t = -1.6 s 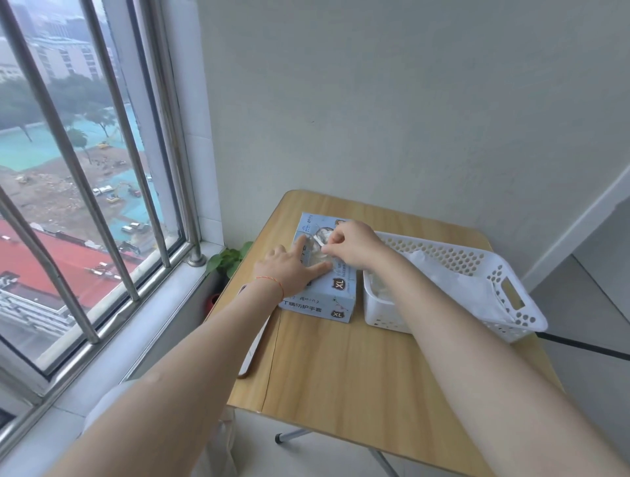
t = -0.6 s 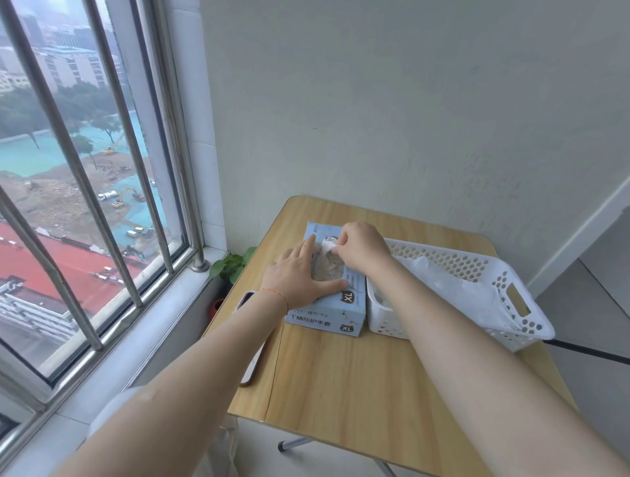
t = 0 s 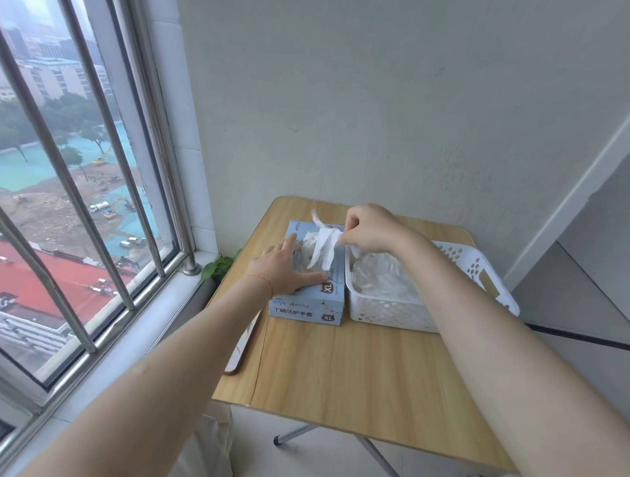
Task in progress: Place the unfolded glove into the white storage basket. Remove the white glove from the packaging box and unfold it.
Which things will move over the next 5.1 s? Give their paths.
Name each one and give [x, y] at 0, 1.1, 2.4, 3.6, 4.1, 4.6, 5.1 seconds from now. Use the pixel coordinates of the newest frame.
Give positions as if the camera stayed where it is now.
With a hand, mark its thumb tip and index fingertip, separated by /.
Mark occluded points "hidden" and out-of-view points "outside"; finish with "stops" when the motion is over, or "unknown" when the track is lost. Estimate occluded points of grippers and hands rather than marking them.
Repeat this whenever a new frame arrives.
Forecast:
white disposable glove: [324, 243] [313, 220] [343, 260] [318, 259] [370, 263] [436, 283] [456, 288]
left hand: [327, 275]/[296, 233] [287, 206]/[287, 208] [322, 232]/[331, 228] [295, 245]/[306, 253] [342, 230]/[338, 237] [413, 273]/[401, 253] [435, 299]/[427, 268]
right hand: [344, 238]/[349, 235] [334, 220]/[332, 223] [331, 219]/[328, 220] [332, 196]/[328, 202] [405, 247]/[397, 250] [467, 262]/[464, 251] [470, 279]/[465, 260]

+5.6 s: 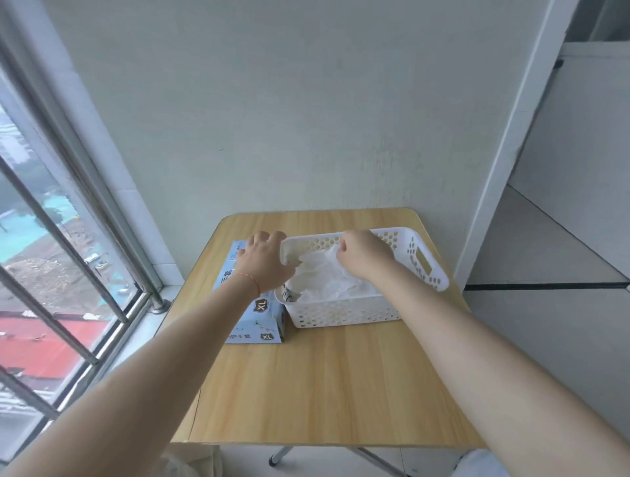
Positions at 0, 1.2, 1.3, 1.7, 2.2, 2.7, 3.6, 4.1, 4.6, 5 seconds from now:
white disposable glove: hidden [222, 267] [224, 266] [216, 264] [221, 255] [223, 249] [224, 224] [217, 275] [219, 267] [225, 269]
left hand: [290, 264]/[282, 237] [208, 290]/[200, 267] [213, 282]/[201, 265] [214, 280]/[210, 262] [211, 239]/[213, 242] [220, 245]/[212, 232] [205, 227]/[202, 235] [201, 263]/[202, 267] [205, 239]/[210, 245] [199, 257]/[212, 257]
right hand: [348, 246]/[347, 255] [242, 259]/[235, 263] [242, 258]/[239, 263] [216, 230]/[222, 236] [221, 221]/[222, 226] [226, 229]/[225, 237] [234, 191]/[245, 204] [229, 220]/[241, 229] [238, 216]/[239, 216] [247, 204]/[252, 204]

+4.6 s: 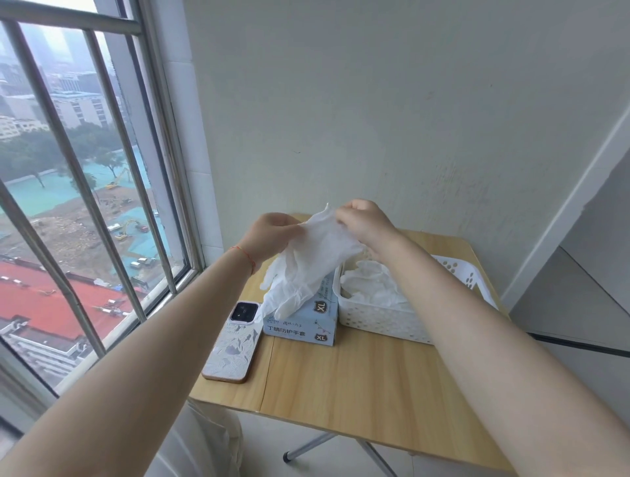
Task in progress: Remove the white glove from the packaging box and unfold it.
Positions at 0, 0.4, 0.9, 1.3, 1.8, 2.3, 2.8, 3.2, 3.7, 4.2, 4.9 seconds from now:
white disposable glove: [308, 260] [316, 263] [325, 259] [394, 278] [425, 293] [422, 287] [416, 290] [415, 290] [424, 290] stops
white disposable glove: hidden hidden hidden [314, 261] [314, 261] [314, 261] [314, 261] [314, 261] [314, 261] [307, 266] [312, 248]
left hand: [300, 232]/[301, 239] [291, 247]/[301, 249] [311, 235]/[306, 240] [381, 249]/[368, 254] [419, 293]/[408, 278] [416, 307]/[392, 299] [387, 283]/[385, 284] [389, 307]/[398, 281] [320, 279]/[308, 241] [314, 308]/[296, 245] [319, 257]/[306, 234]
right hand: [335, 218]/[336, 218] [347, 208]/[356, 210] [376, 250]/[369, 245] [441, 280]/[431, 269] [460, 283]/[460, 262] [456, 295]/[452, 266] [457, 288]/[453, 267] [444, 291]/[439, 265] [333, 248]/[330, 251] [327, 254]/[323, 255] [331, 213]/[332, 218]

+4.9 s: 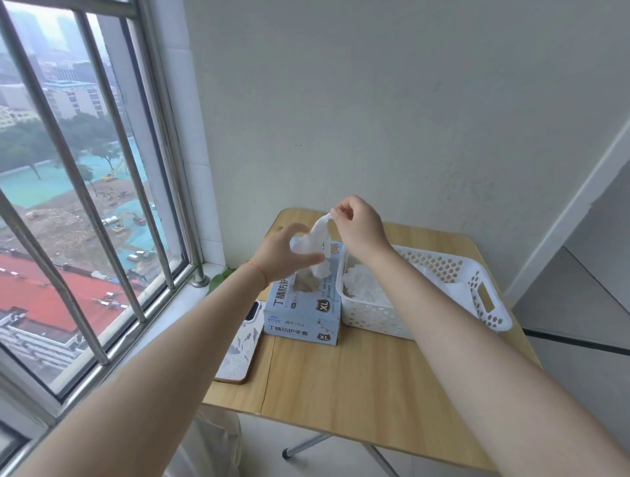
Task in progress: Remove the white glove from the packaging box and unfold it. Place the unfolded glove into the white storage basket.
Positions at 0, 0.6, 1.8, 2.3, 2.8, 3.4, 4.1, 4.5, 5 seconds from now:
white disposable glove: [315, 245] [314, 237] [329, 260] [329, 269] [393, 279] [455, 291] [428, 287] stops
left hand: [322, 254]/[308, 230] [318, 194]/[320, 198] [330, 215]/[322, 214] [312, 264]/[314, 268] [354, 247]/[352, 248] [409, 262]/[407, 257] [346, 245]/[345, 243] [322, 303]/[308, 243] [323, 305]/[302, 241]
right hand: [335, 208]/[336, 214] [318, 232]/[323, 224] [337, 193]/[349, 199] [363, 200]/[377, 201] [429, 267]/[424, 264] [467, 278]/[475, 254] [393, 252]/[389, 250] [318, 251]/[324, 255] [312, 218]/[321, 225]

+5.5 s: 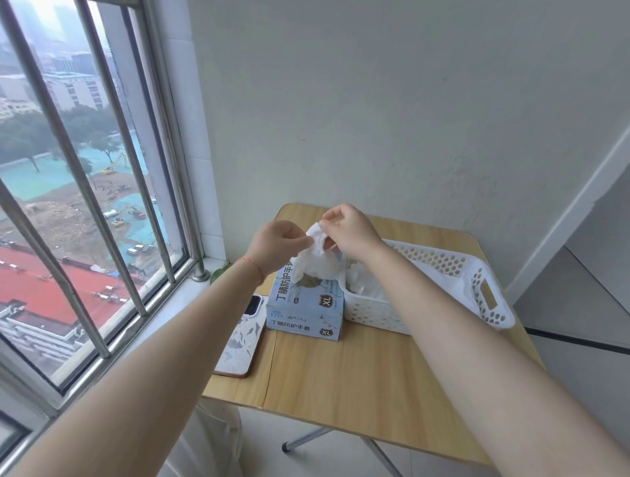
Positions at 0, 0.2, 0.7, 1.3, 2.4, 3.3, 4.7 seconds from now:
white disposable glove: [317, 258] [318, 257] [316, 254] [311, 258] [327, 260] [350, 231] [430, 282]
left hand: [308, 238]/[303, 244] [307, 236]/[301, 244] [294, 240]/[293, 240] [285, 248]/[291, 243] [303, 252]/[316, 250] [329, 235]/[320, 223] [367, 249]/[385, 242]
right hand: [316, 222]/[324, 219] [305, 254]/[325, 233] [331, 230]/[330, 234] [324, 246]/[327, 241] [355, 235]/[349, 235] [350, 182]/[378, 196] [477, 272]/[470, 262]

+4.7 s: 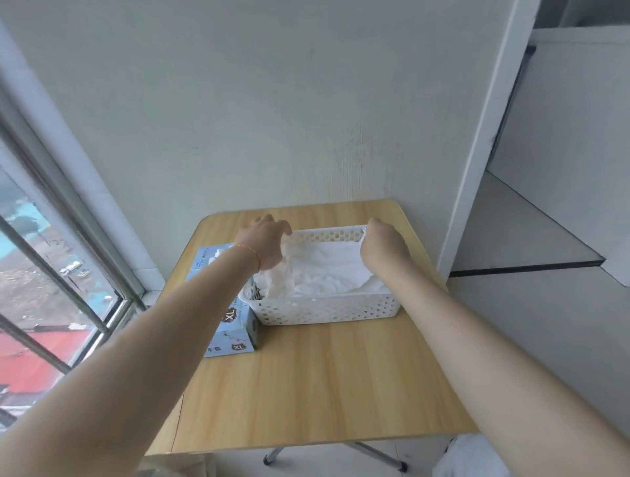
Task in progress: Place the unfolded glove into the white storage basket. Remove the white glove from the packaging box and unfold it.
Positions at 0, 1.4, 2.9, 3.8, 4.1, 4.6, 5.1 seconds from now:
white disposable glove: [320, 269] [263, 280] stops
white disposable glove: hidden [217, 275] [195, 275] [198, 247] [203, 249] [204, 251] [194, 250]
left hand: [271, 247]/[291, 234] [203, 268]/[209, 266] [155, 260]/[158, 257] [175, 222]/[183, 226] [173, 236]/[184, 235] [190, 247]/[184, 257] [160, 217]/[163, 225]
right hand: [380, 241]/[374, 232] [219, 264]/[233, 260] [212, 254]/[216, 262] [193, 215]/[200, 218] [218, 221]/[214, 225] [189, 210]/[202, 216] [222, 186]/[231, 192]

